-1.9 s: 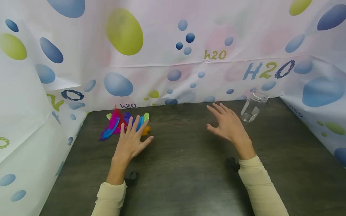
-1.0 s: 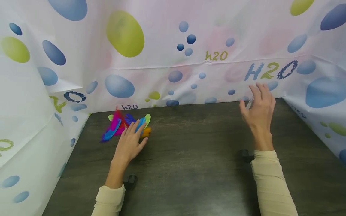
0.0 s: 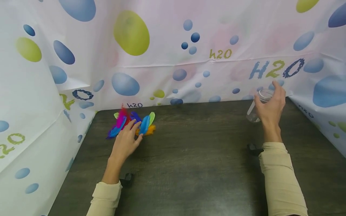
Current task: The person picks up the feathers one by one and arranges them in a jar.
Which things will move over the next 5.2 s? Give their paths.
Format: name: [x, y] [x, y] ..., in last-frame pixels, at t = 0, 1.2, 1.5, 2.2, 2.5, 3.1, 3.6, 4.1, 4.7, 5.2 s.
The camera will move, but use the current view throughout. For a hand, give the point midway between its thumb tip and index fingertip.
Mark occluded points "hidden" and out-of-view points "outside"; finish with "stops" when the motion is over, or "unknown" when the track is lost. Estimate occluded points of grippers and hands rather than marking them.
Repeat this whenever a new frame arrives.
clear jar: [259, 106] [260, 104] [259, 105] [255, 107] [254, 108] [252, 109] [249, 111] [246, 112] [243, 113] [240, 114]
left hand: [141, 129] [139, 128] [137, 127] [135, 127] [134, 126] [134, 126] [134, 127] [134, 126] stops
right hand: [266, 87] [266, 91] [265, 92] [262, 93] [260, 94] [258, 95] [256, 97] [252, 98] [247, 99] [245, 100]

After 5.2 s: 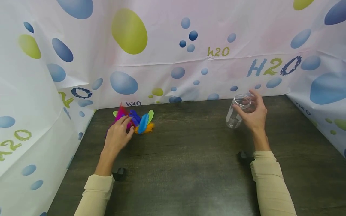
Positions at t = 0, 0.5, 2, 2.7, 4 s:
clear jar: [238, 112] [237, 112] [230, 114] [228, 116] [224, 116]
left hand: [131, 123] [129, 123] [123, 125] [119, 125] [115, 121]
right hand: [243, 98] [241, 98] [232, 102] [232, 103] [226, 104]

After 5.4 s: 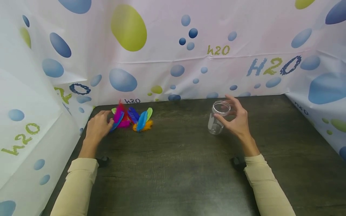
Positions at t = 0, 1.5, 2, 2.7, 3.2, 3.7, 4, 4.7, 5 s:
clear jar: [218, 118] [210, 119] [208, 119] [207, 121] [205, 122] [203, 123] [202, 123] [199, 124] [199, 124]
right hand: [220, 106] [212, 107] [210, 108] [208, 109] [206, 111] [204, 111] [203, 112] [199, 113] [199, 113]

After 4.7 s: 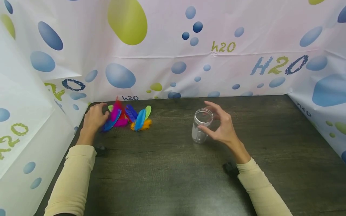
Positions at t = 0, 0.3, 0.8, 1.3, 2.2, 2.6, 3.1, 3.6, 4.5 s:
clear jar: [202, 125] [202, 126] [199, 127] [198, 128] [196, 130] [196, 132] [197, 133] stops
right hand: [203, 114] [202, 114] [200, 116] [198, 117] [195, 120] [194, 121] [195, 124] [194, 125] [194, 127]

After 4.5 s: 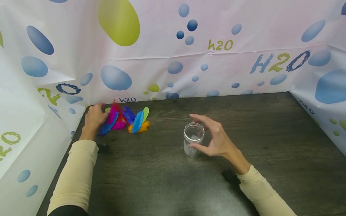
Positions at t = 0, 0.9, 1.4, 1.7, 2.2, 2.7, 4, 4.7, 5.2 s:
green feather: [109, 111] [109, 111] [109, 111] [109, 111] [107, 106] [100, 97] [113, 99] [120, 88] [142, 94]
red feather: [118, 110] [118, 110] [118, 110] [118, 110] [109, 104] [106, 103] [119, 108] [140, 113] [140, 113]
magenta feather: [112, 116] [112, 116] [112, 116] [112, 116] [103, 110] [103, 114] [100, 118] stops
left hand: [104, 109] [103, 108] [104, 108] [103, 108] [91, 96] [89, 86] [106, 89] [101, 77] [123, 77]

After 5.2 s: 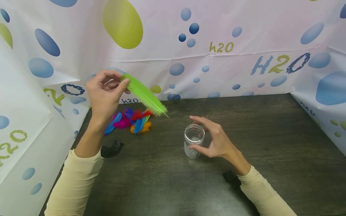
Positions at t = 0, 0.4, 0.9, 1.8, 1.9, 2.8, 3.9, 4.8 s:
green feather: [144, 95] [161, 105] [177, 112] [185, 110] [185, 110] [192, 126] [192, 140] [192, 140]
left hand: [126, 78] [146, 84] [163, 91] [171, 83] [170, 82] [182, 101] [183, 112] [142, 105]

